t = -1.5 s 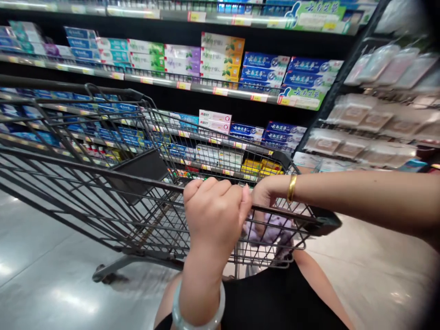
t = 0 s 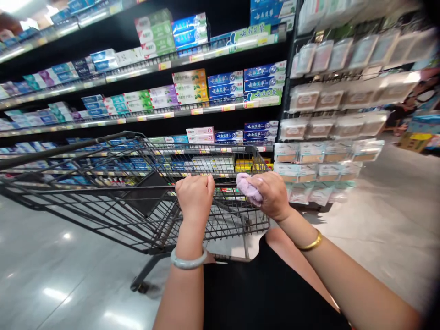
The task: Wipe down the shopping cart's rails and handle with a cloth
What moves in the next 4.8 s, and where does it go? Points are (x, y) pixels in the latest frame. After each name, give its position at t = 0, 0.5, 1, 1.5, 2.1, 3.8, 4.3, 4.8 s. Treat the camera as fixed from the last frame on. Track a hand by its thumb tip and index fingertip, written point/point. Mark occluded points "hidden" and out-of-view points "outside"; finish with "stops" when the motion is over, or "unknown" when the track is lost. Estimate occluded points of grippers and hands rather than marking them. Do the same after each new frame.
light purple cloth: (249, 188) (249, 177) (276, 176) (276, 180) (260, 183) (279, 189) (273, 187) (255, 191)
black wire shopping cart: (165, 194) (181, 187) (193, 187) (199, 187) (206, 184) (211, 188) (209, 187) (207, 187)
left hand: (210, 176)/(208, 187) (229, 176)/(227, 180) (235, 172)/(227, 179) (238, 170)/(232, 177) (241, 168)/(236, 174) (221, 169)/(216, 179) stops
right hand: (248, 192)/(248, 180) (245, 183)/(247, 172) (267, 182)/(272, 174) (272, 181)/(279, 173) (260, 186)/(263, 178) (279, 188)/(283, 182) (269, 191)/(271, 183) (252, 200)/(251, 190)

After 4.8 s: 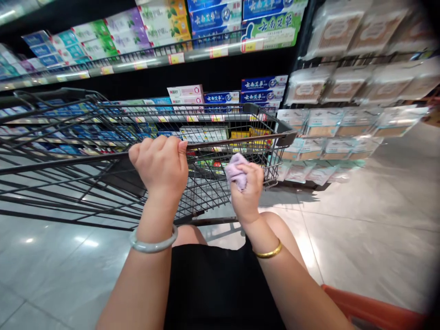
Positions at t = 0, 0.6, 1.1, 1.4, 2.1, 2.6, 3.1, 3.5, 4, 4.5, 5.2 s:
light purple cloth: (237, 171) (209, 190) (216, 188) (245, 174) (212, 180) (195, 179) (178, 168) (172, 181) (194, 188) (201, 194) (202, 198)
black wire shopping cart: (163, 167) (162, 168) (160, 168) (162, 168) (159, 166) (151, 162) (126, 162) (124, 181) (128, 179) (133, 174) (133, 173)
left hand: (186, 143)/(183, 152) (185, 143)/(183, 152) (186, 142)/(184, 152) (187, 144)/(183, 153) (186, 145)/(185, 150) (136, 150)/(145, 150) (141, 153)/(147, 152) stops
right hand: (232, 183)/(231, 170) (205, 199)/(196, 190) (219, 196)/(207, 190) (245, 181)/(241, 173) (206, 185)/(197, 178) (192, 187)/(180, 182) (179, 180)/(169, 163) (174, 190)/(160, 185) (181, 200)/(172, 197) (174, 213)/(172, 212) (186, 213)/(182, 211)

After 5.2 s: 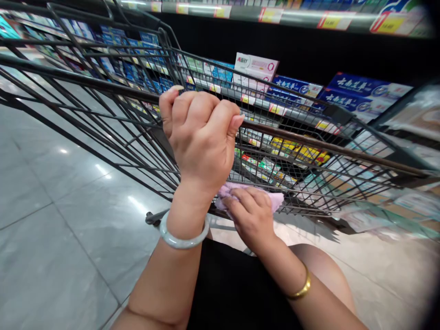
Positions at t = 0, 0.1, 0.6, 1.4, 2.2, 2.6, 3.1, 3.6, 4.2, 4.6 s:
light purple cloth: (250, 196) (248, 198) (240, 202) (242, 194) (288, 169) (307, 150) (325, 125) (289, 136) (280, 155) (265, 161)
black wire shopping cart: (213, 140) (212, 139) (217, 138) (222, 138) (248, 128) (248, 127) (241, 132) (250, 135) (249, 140) (248, 141)
left hand: (245, 115)/(236, 120) (244, 116)/(235, 118) (250, 116)/(236, 120) (245, 118)/(238, 118) (264, 120)/(254, 120) (284, 125)/(286, 118) (218, 97)/(197, 123) (230, 98)/(207, 128) (231, 97)/(208, 128) (229, 101)/(209, 128)
right hand: (226, 204)/(222, 200) (226, 206)/(223, 202) (220, 215)/(219, 212) (227, 200)/(223, 198) (282, 178)/(277, 170) (303, 159)/(307, 143) (306, 144)/(316, 117) (261, 156)/(279, 131) (273, 170)/(280, 151) (263, 173)/(264, 157)

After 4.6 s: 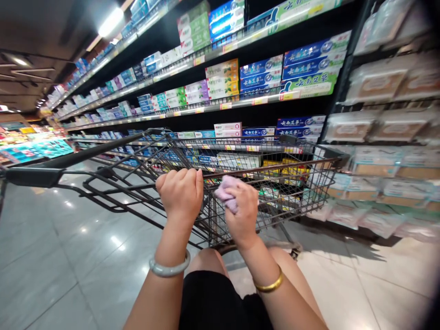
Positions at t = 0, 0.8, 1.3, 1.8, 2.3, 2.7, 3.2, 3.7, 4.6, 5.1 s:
light purple cloth: (229, 192) (241, 196) (238, 205) (236, 209) (233, 218) (225, 217) (228, 220) (239, 234) (257, 239) (241, 230)
right hand: (232, 199)/(226, 191) (241, 204)/(234, 198) (234, 211)/(227, 207) (224, 216)/(216, 210) (221, 224)/(210, 219) (207, 230)/(202, 226) (208, 238)/(204, 234) (221, 250)/(221, 250) (240, 250)/(242, 252) (239, 238)/(240, 238)

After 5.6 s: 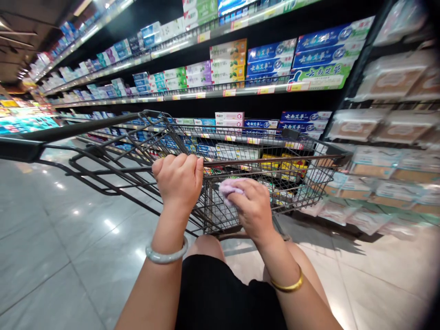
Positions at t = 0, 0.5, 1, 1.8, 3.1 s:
light purple cloth: (232, 190) (221, 167) (238, 152) (171, 189) (186, 209)
left hand: (202, 160)/(195, 171) (199, 162)/(194, 171) (200, 161)/(194, 173) (150, 162)/(154, 173) (155, 166)/(157, 173)
right hand: (229, 196)/(225, 195) (219, 174)/(208, 169) (231, 162)/(229, 146) (177, 196)/(162, 189) (170, 215)/(168, 214)

